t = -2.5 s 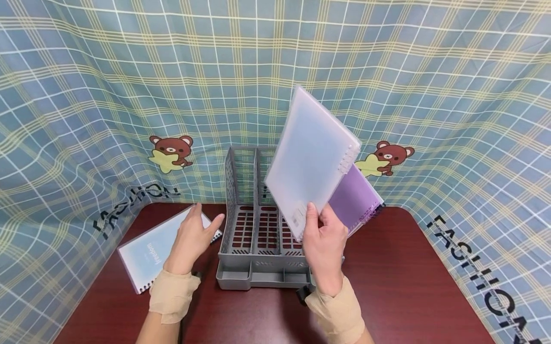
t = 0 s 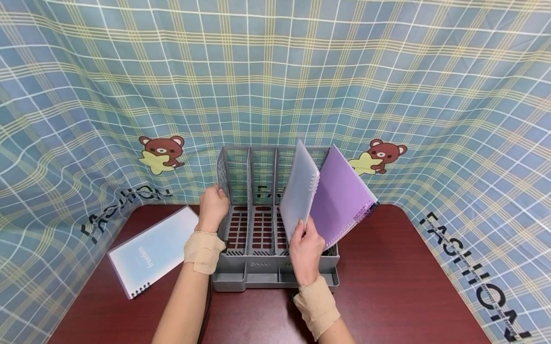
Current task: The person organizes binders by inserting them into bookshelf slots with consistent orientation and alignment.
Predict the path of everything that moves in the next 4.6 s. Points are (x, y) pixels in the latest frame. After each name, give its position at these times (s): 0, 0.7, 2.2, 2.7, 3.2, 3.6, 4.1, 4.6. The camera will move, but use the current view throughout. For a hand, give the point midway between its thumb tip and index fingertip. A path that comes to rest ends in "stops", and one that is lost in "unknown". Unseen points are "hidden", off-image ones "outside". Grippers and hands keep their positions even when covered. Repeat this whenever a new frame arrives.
translucent blue binder with white rings: (300, 191) (301, 193) (292, 197) (293, 199) (294, 201) stops
right hand: (301, 219) (297, 222) (288, 228) (284, 231) (287, 231) (297, 222) (310, 211) (321, 200)

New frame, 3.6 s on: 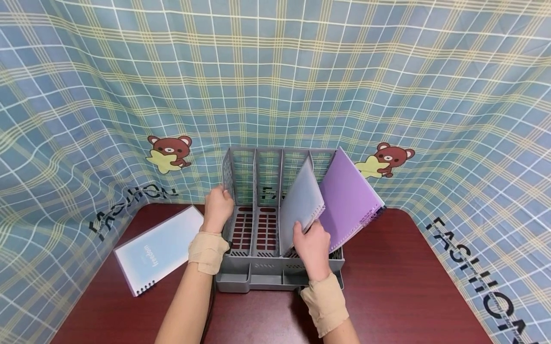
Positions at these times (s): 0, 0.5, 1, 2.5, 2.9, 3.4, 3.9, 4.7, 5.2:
left hand: (227, 196) (228, 195) (225, 187) (185, 230) (177, 246) (172, 256) (167, 265) (158, 270) (156, 282)
right hand: (302, 224) (316, 213) (328, 203) (231, 208) (209, 221) (194, 235) (187, 248) (183, 256) (182, 262)

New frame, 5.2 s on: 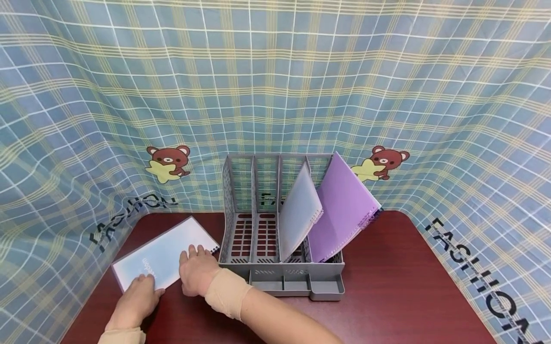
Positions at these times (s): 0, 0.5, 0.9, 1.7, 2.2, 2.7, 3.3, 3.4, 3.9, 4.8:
translucent blue binder with dark rings: (164, 257) (164, 262) (165, 263) (164, 264) (165, 261) (164, 260) (164, 260) (163, 260) (164, 244) (178, 184)
right hand: (183, 270) (177, 282) (184, 280) (185, 277) (186, 279) (179, 273) (181, 277) (180, 274) (184, 260) (198, 217)

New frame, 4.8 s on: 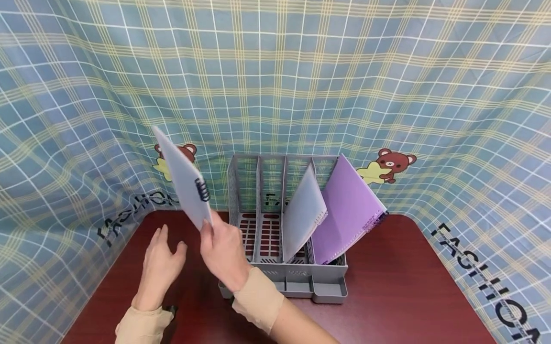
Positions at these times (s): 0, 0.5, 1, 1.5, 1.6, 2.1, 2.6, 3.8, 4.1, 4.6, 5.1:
translucent blue binder with dark rings: (185, 182) (265, 159) (347, 163) (341, 178) (337, 181) (314, 188) (301, 199) (300, 206) (299, 207) (303, 210) hidden
left hand: (172, 235) (196, 215) (218, 206) (228, 196) (228, 195) (232, 203) stops
right hand: (203, 215) (261, 206) (322, 210) (324, 216) (319, 216) (305, 225) (295, 229) (291, 241) (290, 243) (300, 246) unknown

